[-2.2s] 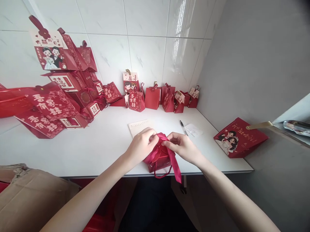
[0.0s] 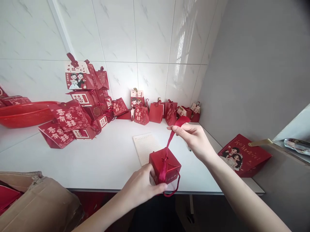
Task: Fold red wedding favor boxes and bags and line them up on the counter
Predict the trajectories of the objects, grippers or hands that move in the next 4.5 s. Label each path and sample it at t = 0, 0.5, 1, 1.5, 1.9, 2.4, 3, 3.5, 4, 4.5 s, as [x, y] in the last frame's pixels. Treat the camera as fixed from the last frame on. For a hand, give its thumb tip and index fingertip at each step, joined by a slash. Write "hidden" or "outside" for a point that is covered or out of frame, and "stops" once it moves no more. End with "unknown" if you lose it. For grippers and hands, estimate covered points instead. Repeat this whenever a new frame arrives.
red gift box with ribbon: [165, 168] [168, 167] [168, 168] [168, 166] [167, 166] [168, 174] [168, 177] stops
left hand: [163, 181]/[159, 176] [155, 161]/[151, 169] [165, 114]/[172, 111] [133, 112]/[129, 131] [163, 172]/[155, 176] [155, 167]/[145, 170] [159, 166]/[160, 161] [162, 169]/[161, 170] [164, 158]/[170, 165] [164, 155]/[166, 157]
right hand: [172, 125]/[184, 141] [175, 125]/[178, 129] [175, 120]/[174, 125] [213, 109]/[195, 133] [173, 164]/[186, 165] [181, 170]/[184, 174] [168, 161]/[168, 165] [168, 162]/[164, 164] [167, 163]/[166, 155] [166, 162]/[169, 152]

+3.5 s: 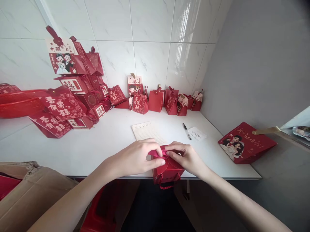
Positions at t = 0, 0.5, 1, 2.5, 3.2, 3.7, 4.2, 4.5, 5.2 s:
left hand: [161, 158]/[160, 159] [164, 148]/[170, 154] [163, 144]/[166, 146] [164, 148]/[169, 158] [162, 147]/[165, 157] [160, 152]/[162, 155] [161, 159]/[163, 162] [164, 163]/[164, 165] [167, 156]/[170, 156]
right hand: [167, 152]/[163, 153] [166, 152]/[166, 144] [166, 151]/[169, 142] [170, 148]/[169, 152] [178, 152]/[173, 156] [178, 158]/[179, 155] [182, 156]/[178, 159] [173, 143]/[175, 148] [167, 138]/[167, 138]

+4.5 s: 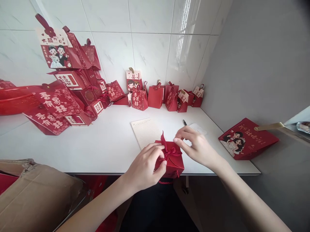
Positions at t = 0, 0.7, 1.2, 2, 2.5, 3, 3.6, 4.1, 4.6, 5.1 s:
red gift box with ribbon: [171, 160] [171, 162] [172, 161] [171, 161] [171, 161] [168, 161] [169, 161] [170, 161] [171, 152] [168, 155]
left hand: [164, 160]/[164, 161] [166, 153]/[170, 152] [167, 153]/[170, 154] [168, 152]/[168, 157] [167, 152]/[167, 148] [161, 149]/[157, 157] [161, 149]/[154, 156] [157, 148]/[151, 155] [159, 144]/[156, 148] [168, 158]/[160, 143]
right hand: [173, 139]/[175, 145] [167, 134]/[167, 135] [184, 144]/[187, 153] [175, 151]/[179, 160] [177, 151]/[187, 163] [177, 150]/[184, 162] [182, 149]/[189, 160] [185, 148]/[192, 158] [184, 151]/[187, 156] [186, 150]/[181, 147]

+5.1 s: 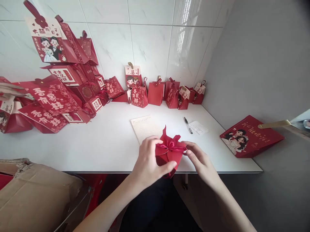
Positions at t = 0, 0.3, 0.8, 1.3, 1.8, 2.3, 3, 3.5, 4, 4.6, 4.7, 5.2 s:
red gift box with ribbon: [170, 153] [159, 154] [159, 156] [160, 157] [158, 161] [159, 163] [159, 163] [158, 164] [159, 163] [163, 158] [163, 159] [167, 161]
left hand: [169, 157]/[161, 141] [148, 144]/[143, 129] [153, 152]/[154, 146] [148, 148]/[148, 152] [147, 151]/[147, 160] [151, 153]/[147, 163] [157, 157]/[157, 152] [151, 161]/[155, 156] [154, 167]/[154, 170] [138, 150]/[147, 153] [141, 148]/[149, 149] [164, 152]/[166, 152]
right hand: [187, 149]/[182, 146] [182, 170]/[175, 169] [171, 167]/[175, 181] [166, 182]/[158, 197] [181, 176]/[181, 182] [169, 181]/[164, 176] [171, 180]/[165, 176] [171, 180]/[166, 177] [170, 184]/[164, 174] [165, 192]/[159, 189] [162, 208]/[156, 196] [181, 140]/[182, 156]

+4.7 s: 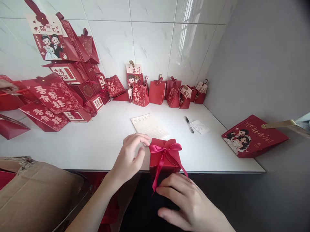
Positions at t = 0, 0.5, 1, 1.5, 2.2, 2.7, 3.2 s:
left hand: [143, 147]/[150, 148] [165, 151]/[168, 151] [165, 150]/[168, 152] [165, 149]/[168, 151] [156, 143]/[146, 156] [154, 144]/[150, 155] [156, 145]/[152, 154]
right hand: [164, 208]/[158, 195] [183, 139]/[183, 155] [180, 151]/[186, 163] [176, 169]/[187, 182] [181, 139]/[188, 156] [179, 146]/[186, 160] [183, 174]/[182, 135]

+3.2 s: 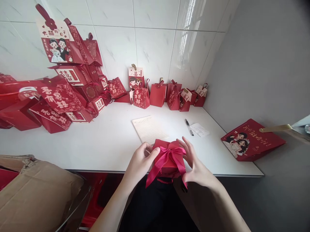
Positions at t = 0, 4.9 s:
right hand: [182, 175]/[182, 137] [190, 132]/[192, 133]

